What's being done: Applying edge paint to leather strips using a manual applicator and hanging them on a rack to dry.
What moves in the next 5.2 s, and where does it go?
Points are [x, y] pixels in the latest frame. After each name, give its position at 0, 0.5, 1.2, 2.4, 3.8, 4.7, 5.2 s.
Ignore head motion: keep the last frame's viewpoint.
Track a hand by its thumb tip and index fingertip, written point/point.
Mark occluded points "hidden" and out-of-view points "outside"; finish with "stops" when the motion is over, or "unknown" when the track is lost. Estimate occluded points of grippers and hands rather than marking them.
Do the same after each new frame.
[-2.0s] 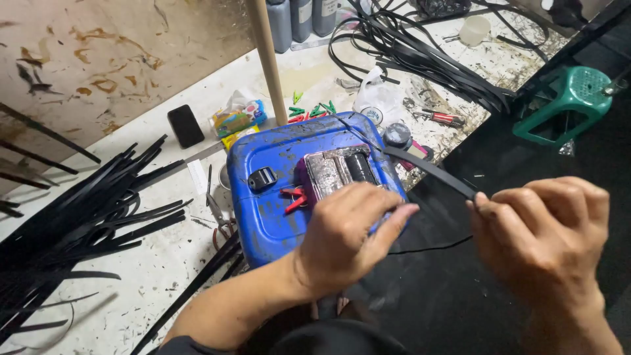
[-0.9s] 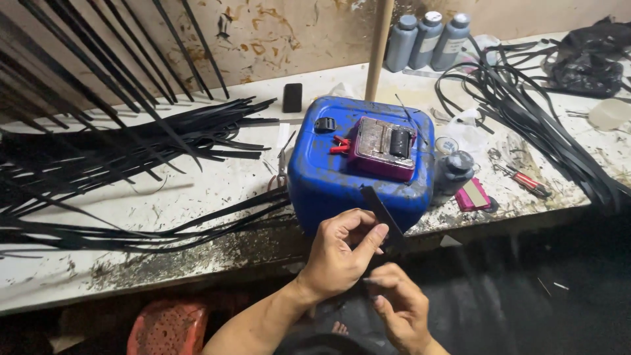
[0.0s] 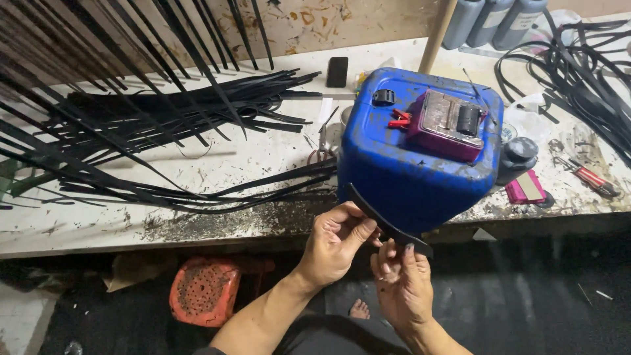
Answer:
black leather strip: [390, 228] [336, 230] [258, 255] outside outside outside outside
left hand: [376, 225]/[371, 225] [313, 224]/[314, 226] [255, 265]/[252, 274] outside outside outside outside
right hand: [410, 244]/[395, 262] [357, 246]/[347, 257] [283, 270]/[276, 278] outside outside outside outside

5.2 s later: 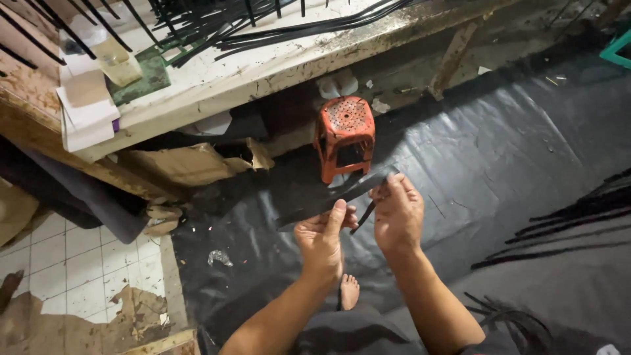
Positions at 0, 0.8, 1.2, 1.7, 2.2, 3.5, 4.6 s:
black leather strip: [343, 196] [336, 265] [356, 281] [370, 287] [371, 287] [393, 296] [410, 344]
left hand: [344, 204]/[345, 211] [326, 277]/[336, 287] [344, 293]/[352, 306] [357, 301]/[368, 306] [352, 301]/[360, 309] [380, 337]/[374, 344] [471, 287]/[444, 272]
right hand: [393, 176]/[387, 187] [397, 241]/[395, 258] [418, 255]/[418, 270] [412, 276]/[417, 295] [410, 277]/[415, 290] [408, 283]/[416, 300] [387, 334]/[401, 345]

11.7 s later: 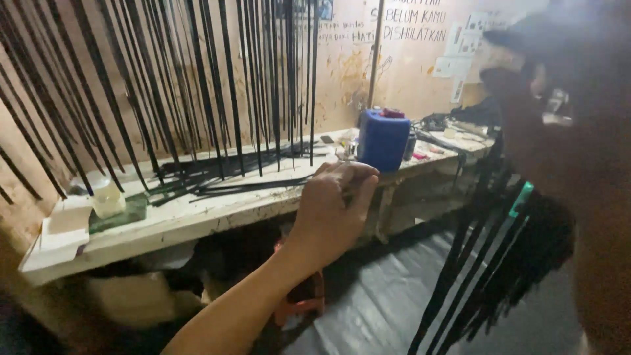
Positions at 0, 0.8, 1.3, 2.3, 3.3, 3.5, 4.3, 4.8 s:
black leather strip: hidden hidden hidden hidden hidden hidden [345, 157] [383, 123]
left hand: [373, 181]/[376, 176] [225, 332]/[231, 331] [233, 273]/[237, 272] [290, 187]/[293, 189] [356, 167]/[355, 171] [353, 169]/[352, 171] [358, 154]/[359, 154] [381, 122]/[381, 122]
right hand: [496, 96]/[504, 84] [244, 337]/[241, 337] [241, 252]/[244, 260] [296, 182]/[294, 183] [367, 161]/[369, 163] [370, 156]/[371, 158] [380, 138]/[382, 138] [386, 125]/[387, 124]

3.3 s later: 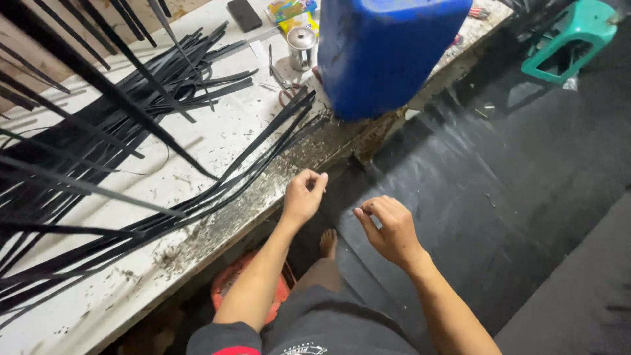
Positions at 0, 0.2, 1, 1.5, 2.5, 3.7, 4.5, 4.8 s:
black leather strip: hidden hidden [292, 121] [389, 33] [410, 19] [419, 12] outside outside
left hand: [324, 176]/[323, 185] [314, 145]/[312, 146] [321, 101]/[322, 99] [384, 32]/[386, 31] outside [420, 5]/[414, 5] outside outside
right hand: [357, 207]/[362, 216] [360, 165]/[364, 174] [379, 74]/[384, 76] [399, 36]/[402, 32] [407, 35]/[399, 37] [421, 15]/[423, 15] outside outside

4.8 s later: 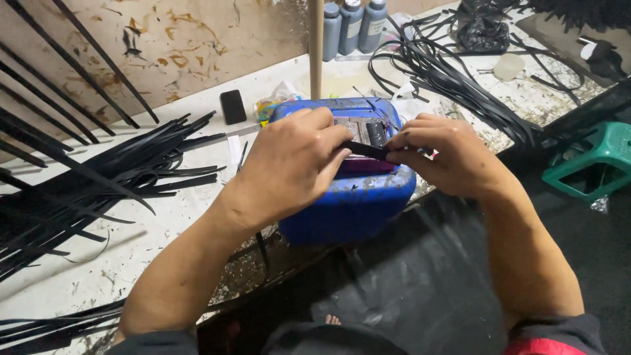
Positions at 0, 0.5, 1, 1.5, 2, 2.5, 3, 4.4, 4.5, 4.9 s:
black leather strip: [361, 149] [345, 117] [350, 107] [369, 122] [372, 122] [374, 122] [376, 122] [378, 135] stops
left hand: [346, 153]/[344, 144] [320, 99]/[327, 108] [332, 91]/[337, 91] [344, 110]/[352, 114] [376, 105]/[375, 112] [373, 106]/[374, 115] [358, 117]/[359, 117] [357, 144]/[362, 143] [361, 144]/[364, 143] [365, 143]/[371, 141]
right hand: [390, 159]/[388, 153] [382, 127]/[376, 135] [380, 129]/[377, 126] [374, 132]/[377, 128] [380, 123]/[375, 121] [383, 125]/[381, 129] [377, 130]/[381, 127] [401, 133]/[402, 132] [397, 135]/[397, 131] [404, 130]/[406, 132]

